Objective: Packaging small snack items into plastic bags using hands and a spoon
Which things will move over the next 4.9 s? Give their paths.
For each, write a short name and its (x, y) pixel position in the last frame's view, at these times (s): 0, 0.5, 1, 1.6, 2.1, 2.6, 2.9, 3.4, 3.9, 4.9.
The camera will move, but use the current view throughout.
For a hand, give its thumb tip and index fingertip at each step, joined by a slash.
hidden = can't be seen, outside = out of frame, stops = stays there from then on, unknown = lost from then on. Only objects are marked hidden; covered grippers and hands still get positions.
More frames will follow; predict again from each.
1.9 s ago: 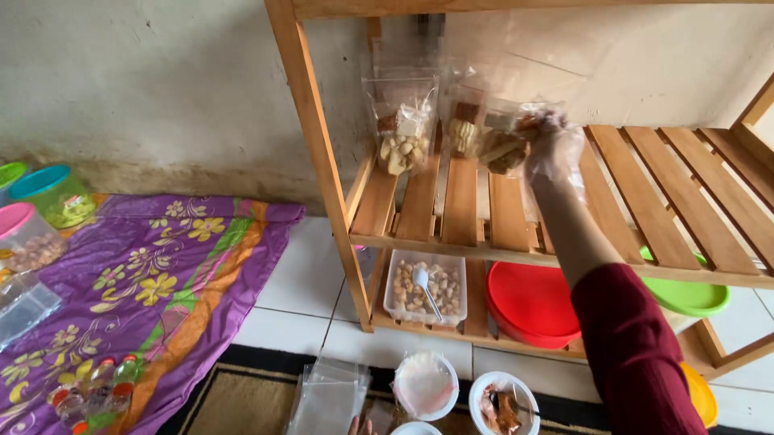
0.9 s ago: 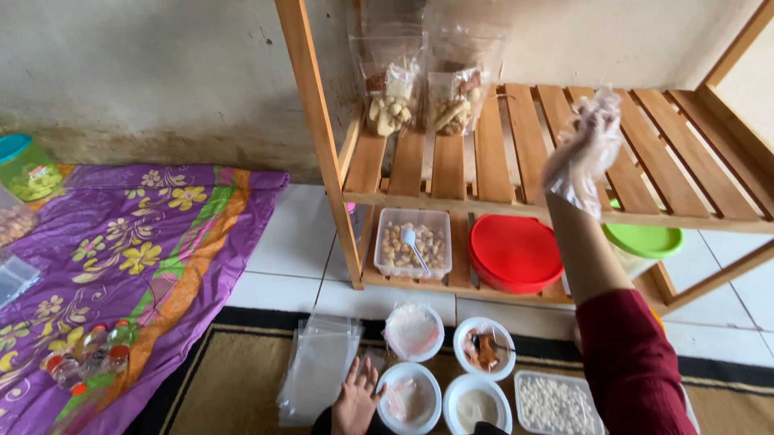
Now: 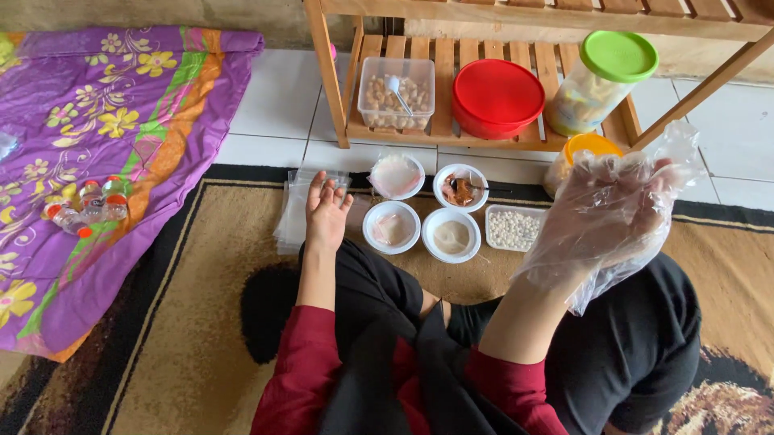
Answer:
small clear plastic sachet: hidden hidden hidden hidden hidden (436, 212) (447, 211) (449, 212) (571, 183) (622, 212)
left hand: (330, 188)/(322, 173) (337, 186)/(322, 162) (404, 190)/(398, 171) (408, 240)/(403, 225) (407, 233)/(406, 229) (428, 211)/(425, 207) (436, 218)/(433, 215) (439, 213)/(436, 212) (506, 230)/(527, 239) (513, 224)/(518, 228)
right hand: (653, 186)/(664, 166) (753, 234)/(750, 217) (600, 149)/(610, 139) (507, 206)/(512, 200) (504, 221)/(506, 217) (459, 207)/(458, 205) (455, 201)/(455, 203) (459, 211)/(455, 214) (581, 183)/(594, 187) (656, 212)/(670, 215)

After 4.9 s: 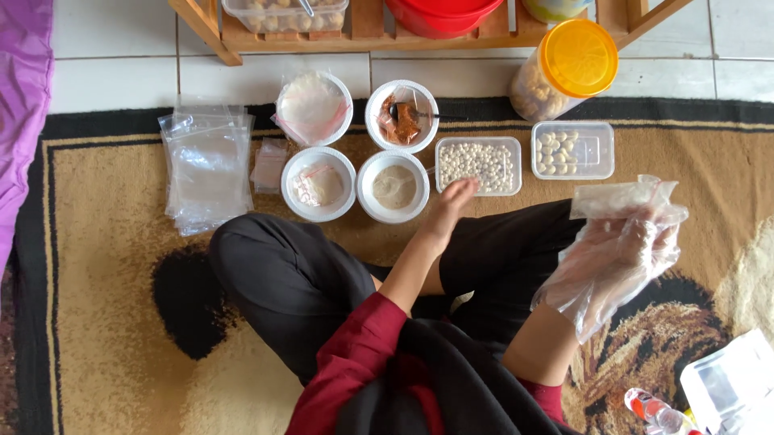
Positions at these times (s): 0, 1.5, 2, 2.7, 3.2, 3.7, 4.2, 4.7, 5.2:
small clear plastic sachet: (601, 201) (583, 198) (476, 180) (389, 189) (358, 171) (361, 170) (368, 173) (383, 182) (397, 192)
left hand: (466, 184)/(473, 181) (467, 184)/(474, 184) (416, 191)/(400, 154) (405, 204)/(387, 166) (373, 179)/(350, 144) (379, 176)/(355, 146) (380, 183)/(365, 155) (390, 194)/(380, 164) (406, 203)/(406, 174)
right hand: (646, 211)/(663, 209) (632, 198)/(661, 207) (503, 191)/(514, 188) (396, 184)/(398, 191) (411, 183)/(412, 164) (444, 149)/(433, 154) (445, 182)/(451, 177) (439, 186)/(444, 187) (425, 186)/(430, 194)

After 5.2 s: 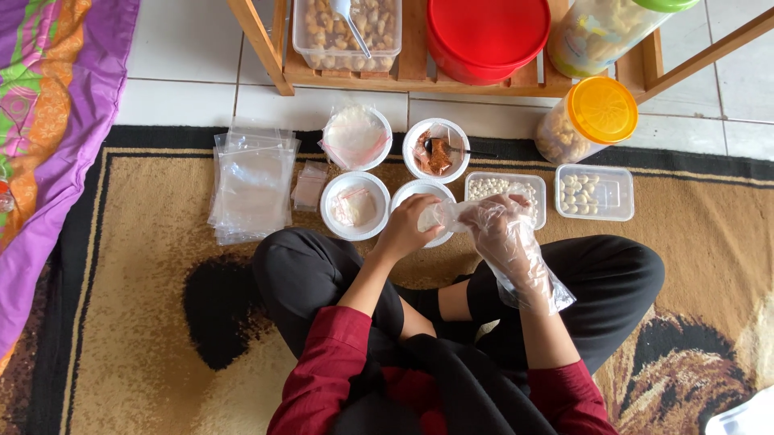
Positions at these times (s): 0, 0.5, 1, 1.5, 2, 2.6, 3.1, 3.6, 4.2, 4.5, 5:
small clear plastic sachet: (431, 217) (426, 218) (432, 213) (427, 224) (420, 221) (411, 210) (401, 200) stops
small clear plastic spoon: (450, 215) (449, 218) (458, 226) (459, 236) (449, 220) (444, 204) (454, 232) (449, 226) (436, 218) (432, 226) (432, 225)
left hand: (439, 229)/(440, 201) (447, 231)/(436, 201) (449, 223)/(436, 196) (446, 234)/(436, 206) (435, 231)/(430, 200) (420, 220)/(418, 189) (416, 207)/(403, 179) stops
right hand: (464, 210)/(469, 218) (461, 209)/(468, 211) (489, 226)/(492, 227) (498, 235)/(491, 241) (470, 226)/(472, 222) (492, 226)/(497, 223) (461, 234)/(464, 243) (456, 239)/(455, 248) (442, 226)/(445, 234) (445, 243)/(444, 245) (430, 240)/(425, 242)

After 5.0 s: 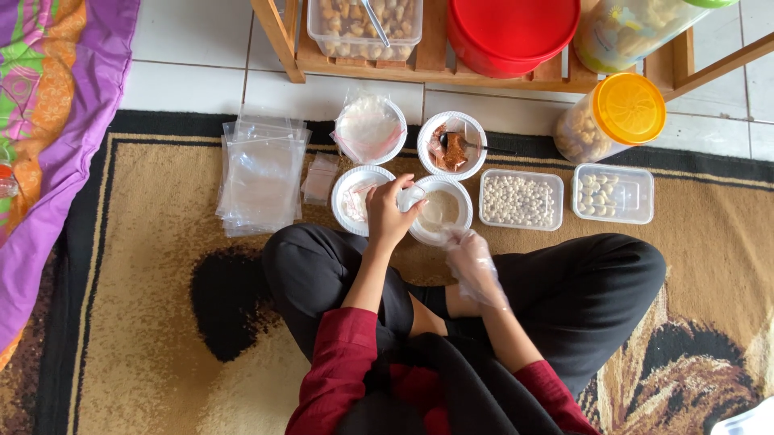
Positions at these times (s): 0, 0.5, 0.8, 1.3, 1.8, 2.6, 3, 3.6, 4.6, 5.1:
small clear plastic sachet: (410, 198) (426, 209) (431, 208) (427, 204) (408, 195) (409, 196) (409, 196) (409, 194) (428, 207) (432, 208)
small clear plastic spoon: (443, 221) (464, 214) (457, 214) (454, 211) (466, 216) (452, 215) (447, 212) (440, 220) (463, 214) (451, 213)
left hand: (424, 203)/(413, 176) (435, 223)/(432, 186) (440, 221)/(435, 185) (443, 214)/(429, 179) (424, 199)/(402, 170) (425, 200)/(404, 170) (425, 200)/(404, 171) (425, 200)/(403, 170) (438, 222)/(434, 181) (441, 219)/(433, 180)
right hand: (440, 237)/(436, 238) (490, 231)/(484, 223) (488, 229)/(488, 225) (494, 226)/(496, 226) (482, 228)/(484, 239) (465, 225)/(462, 226) (458, 227)/(455, 230) (453, 227)/(454, 236) (484, 231)/(479, 221) (471, 228)/(467, 230)

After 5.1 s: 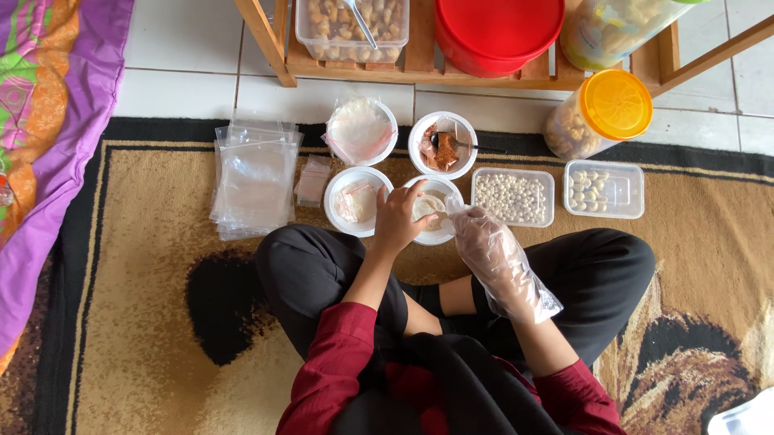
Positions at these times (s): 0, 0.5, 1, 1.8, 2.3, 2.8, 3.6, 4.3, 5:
small clear plastic sachet: (424, 208) (430, 206) (429, 207) (403, 195) (404, 194) (407, 193) (422, 204) (411, 198) (396, 190)
small clear plastic spoon: (444, 211) (447, 209) (448, 208) (449, 206) (443, 211) (443, 220) (455, 208) (454, 199) (440, 223)
left hand: (434, 218)/(425, 179) (436, 218)/(428, 180) (436, 219)/(426, 179) (417, 197)/(391, 167) (416, 196)/(390, 165) (419, 199)/(386, 162) (430, 216)/(415, 169) (426, 201)/(391, 163) (413, 192)/(373, 165)
right hand: (464, 226)/(459, 228) (455, 212)/(459, 208) (446, 209)/(447, 205) (470, 208)/(474, 206) (458, 210)/(463, 204) (467, 216)/(469, 218) (479, 206)/(480, 207) (479, 209)/(479, 210) (461, 222)/(460, 221)

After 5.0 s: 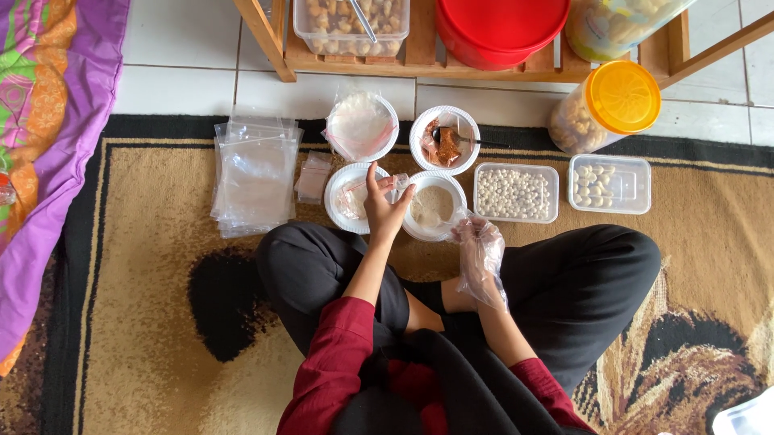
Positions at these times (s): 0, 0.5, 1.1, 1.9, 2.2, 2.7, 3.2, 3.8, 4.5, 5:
small clear plastic sachet: (397, 187) (398, 187) (418, 197) (426, 203) (408, 190) (402, 186) (402, 187) (403, 187) (422, 200) (421, 198)
small clear plastic spoon: (441, 220) (437, 216) (458, 200) (447, 210) (464, 201) (452, 213) (442, 209) (441, 218) (457, 200) (451, 199)
left hand: (414, 189)/(373, 162) (415, 190)/(375, 163) (431, 202)/(408, 164) (435, 214)/(420, 169) (425, 192)/(391, 161) (415, 190)/(380, 159) (415, 191)/(382, 160) (416, 193)/(381, 160) (430, 211)/(418, 166) (435, 204)/(409, 162)
right hand: (462, 219)/(462, 219) (463, 214)/(462, 213) (501, 203)/(501, 205) (464, 216)/(463, 215) (494, 207)/(490, 207) (481, 209)/(478, 208) (465, 204)/(468, 201) (465, 213)/(467, 213) (496, 194)/(498, 199) (471, 207)/(463, 209)

